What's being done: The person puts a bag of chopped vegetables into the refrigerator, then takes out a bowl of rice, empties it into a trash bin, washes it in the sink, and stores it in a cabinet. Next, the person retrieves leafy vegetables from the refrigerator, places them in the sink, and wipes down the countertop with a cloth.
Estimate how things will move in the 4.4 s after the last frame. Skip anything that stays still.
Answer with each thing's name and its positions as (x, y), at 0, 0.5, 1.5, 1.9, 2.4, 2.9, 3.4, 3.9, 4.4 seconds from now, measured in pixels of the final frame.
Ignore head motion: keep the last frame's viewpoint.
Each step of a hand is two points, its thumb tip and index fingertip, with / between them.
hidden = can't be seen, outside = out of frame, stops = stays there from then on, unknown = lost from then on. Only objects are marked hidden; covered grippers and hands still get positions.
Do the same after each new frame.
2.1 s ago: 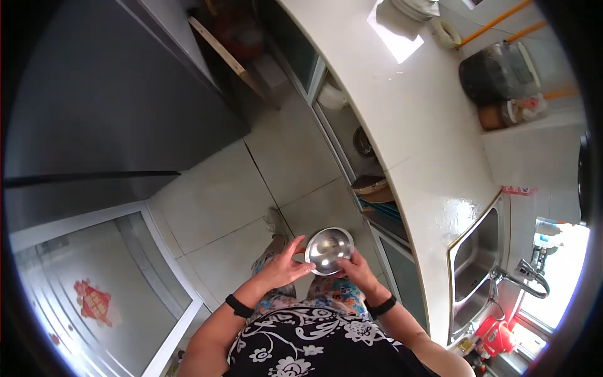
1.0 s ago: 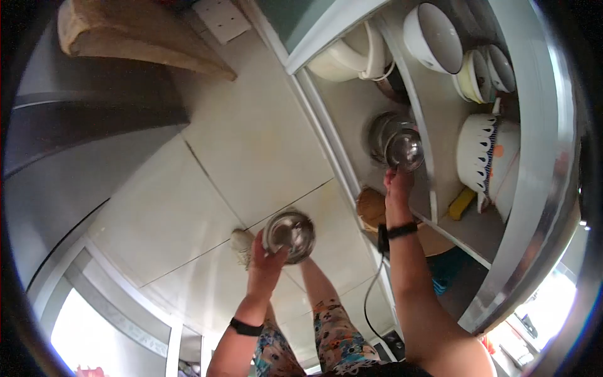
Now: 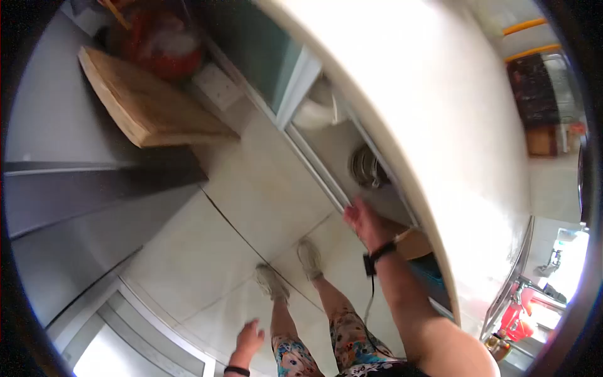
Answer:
left hand: (262, 329)/(257, 317) outside/(223, 365) (333, 368)/(361, 248) unknown
right hand: (359, 195)/(353, 199) (353, 372)/(350, 362) (360, 58)/outside (467, 56)/(480, 39) (448, 48)/(474, 36) (441, 58)/(472, 40) (442, 60)/(472, 41) (443, 73)/(472, 46) (459, 79)/(470, 47)

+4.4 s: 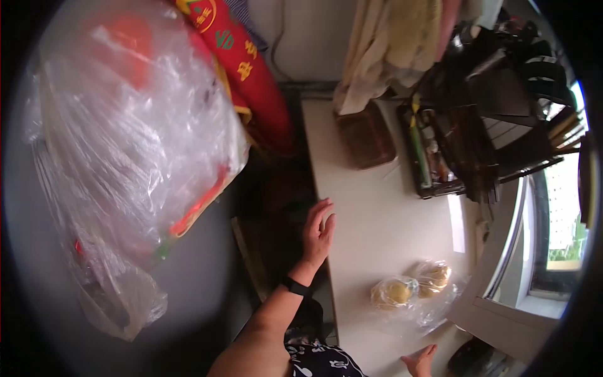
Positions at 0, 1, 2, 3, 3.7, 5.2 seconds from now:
brown plastic tray: hidden hidden hidden (374, 233) (389, 231) (364, 105)
left hand: (335, 213)/(333, 205) (307, 195)/(306, 188) (312, 192)/(310, 190) (366, 278)/(360, 277) (351, 228)/(347, 217) (360, 130)/(361, 130)

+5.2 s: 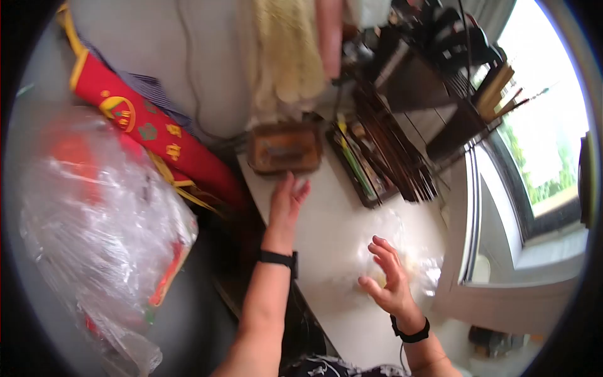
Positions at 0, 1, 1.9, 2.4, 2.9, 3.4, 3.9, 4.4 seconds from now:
clear bag of potatoes: (398, 269) (402, 344) outside outside outside outside outside outside
left hand: (288, 171)/(291, 169) (404, 365)/(407, 353) outside outside outside outside outside outside
right hand: (358, 280)/(372, 244) (407, 376)/(409, 372) outside outside outside outside outside outside

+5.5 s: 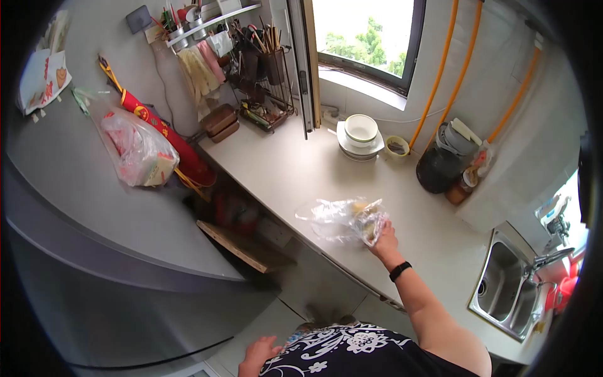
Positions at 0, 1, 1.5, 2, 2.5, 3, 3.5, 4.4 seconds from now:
clear bag of potatoes: (351, 220) (286, 148) (286, 148) (286, 148) (286, 148) hidden hidden hidden
gray refrigerator door: (132, 302) (132, 302) (132, 302) (132, 302) (112, 331) (244, 368) (303, 301) (238, 336)
left hand: (282, 346)/(275, 336) (250, 339)/(244, 332) unknown
right hand: (362, 239)/(384, 216) (299, 176)/(306, 158) unknown

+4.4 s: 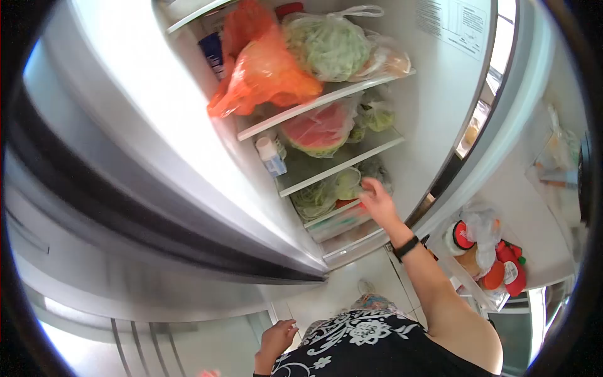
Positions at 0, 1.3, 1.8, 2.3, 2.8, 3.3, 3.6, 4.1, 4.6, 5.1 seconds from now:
left hand: (298, 327)/(295, 320) (360, 301)/(371, 295) (330, 296)/(340, 284) (325, 282)/(327, 269) (313, 288)/(309, 277) (308, 285)/(303, 276) (310, 282)/(306, 273) (310, 283)/(306, 274) (307, 292)/(303, 284) (302, 304)/(297, 296)
right hand: (361, 197)/(364, 183) (362, 376)/outside (380, 356)/(383, 355) (370, 220)/(374, 209) (338, 188)/(341, 173) (348, 184)/(352, 182) (341, 181)/(352, 172) (348, 202)/(354, 184) (340, 195)/(355, 185) (367, 181)/(372, 172)

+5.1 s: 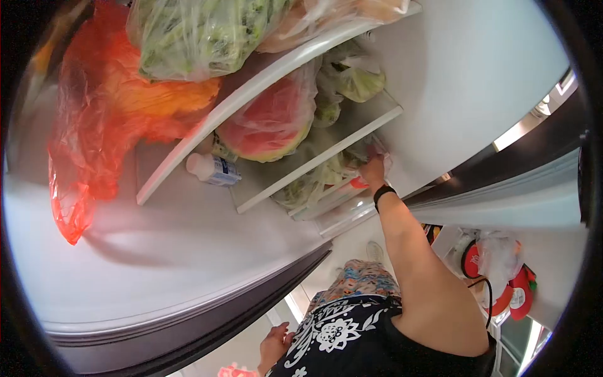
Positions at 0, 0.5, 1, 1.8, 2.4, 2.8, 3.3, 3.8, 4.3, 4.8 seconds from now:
gray refrigerator door: (528, 245) (528, 245) (528, 245) (528, 245) (528, 245) (528, 245) (528, 245) (528, 245) (546, 218) (553, 242)
clear bag of leafy greens: hidden hidden (364, 154) (353, 238) (378, 227) (354, 257) (356, 272) (339, 271) (329, 296) (346, 348)
clear bag of dark vegetables: (366, 152) (372, 163) (370, 162) stops
left hand: (292, 332)/(287, 323) (296, 330)/(291, 320) (303, 330)/(298, 321) (328, 233)/(339, 222) (360, 277)/(354, 252) (312, 261)/(299, 239) (303, 250)/(307, 242) (348, 268)/(351, 252) (339, 308)/(340, 292) (346, 359)/(346, 350)
right hand: (362, 160)/(367, 145) (389, 171)/(382, 171) (371, 154)/(381, 138) (367, 260)/(358, 240) (380, 247)/(379, 224) (378, 252)/(363, 240) (388, 255)/(378, 246) (376, 309)/(380, 288) (541, 302)/(542, 287) (522, 327)/(524, 314)

